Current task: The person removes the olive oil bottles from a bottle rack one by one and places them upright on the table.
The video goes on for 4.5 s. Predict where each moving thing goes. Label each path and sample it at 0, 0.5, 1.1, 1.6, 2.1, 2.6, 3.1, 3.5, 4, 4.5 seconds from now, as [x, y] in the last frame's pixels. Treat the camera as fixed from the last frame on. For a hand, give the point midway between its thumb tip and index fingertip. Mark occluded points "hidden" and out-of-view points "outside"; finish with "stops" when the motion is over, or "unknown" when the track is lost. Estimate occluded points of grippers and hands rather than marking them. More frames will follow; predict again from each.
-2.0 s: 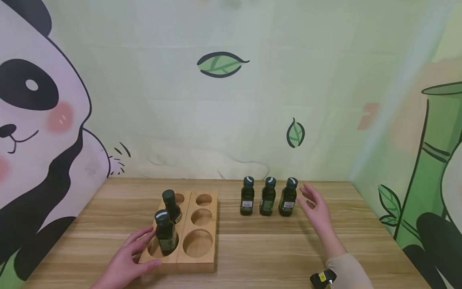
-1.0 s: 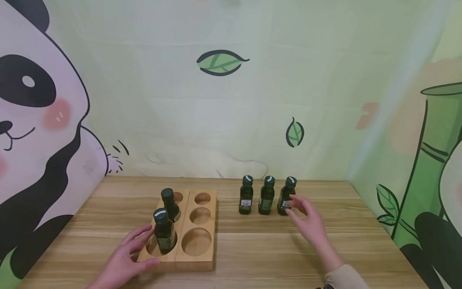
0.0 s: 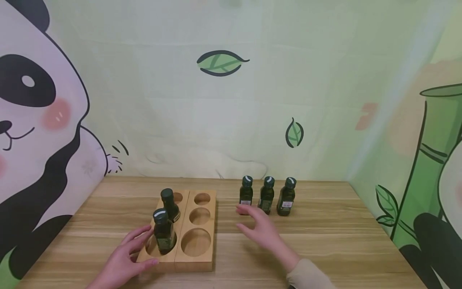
small dark olive oil bottle with green label: [163, 231] [163, 231] [163, 231] [163, 231] [163, 231] [163, 231] [164, 232] [164, 232] [163, 224] [179, 220]
right hand: [233, 209] [211, 210] [186, 211] [174, 209] [168, 208] [162, 207] [162, 207] [162, 208] [165, 202] [181, 196]

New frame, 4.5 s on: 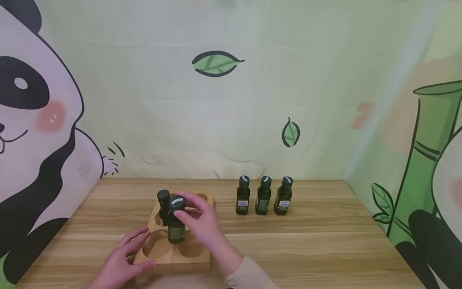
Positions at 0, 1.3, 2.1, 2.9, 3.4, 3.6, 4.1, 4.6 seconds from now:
small dark olive oil bottle with green label: [176, 221] [231, 212] [244, 218] stops
right hand: [178, 197] [230, 193] [241, 198] [243, 198] [244, 198] [246, 198] [254, 198] [249, 192]

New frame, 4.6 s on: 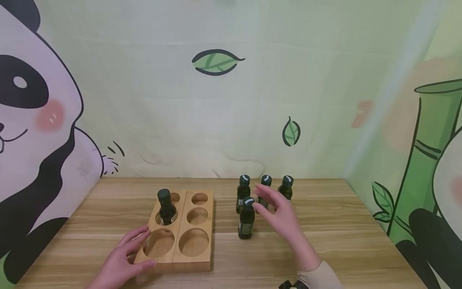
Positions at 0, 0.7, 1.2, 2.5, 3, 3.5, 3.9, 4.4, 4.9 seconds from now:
right hand: [249, 191] [219, 193] [196, 200] [175, 193] [171, 191] [166, 189] stops

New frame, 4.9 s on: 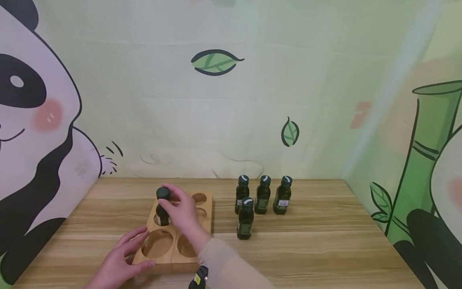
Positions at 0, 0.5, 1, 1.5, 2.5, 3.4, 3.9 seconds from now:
round dark olive oil bottle with plain cap: [163, 206] [167, 203] [179, 205] [195, 213] [235, 226] [268, 221] [266, 219]
right hand: [164, 188] [167, 183] [178, 185] [193, 191] [233, 204] [263, 199] [262, 197]

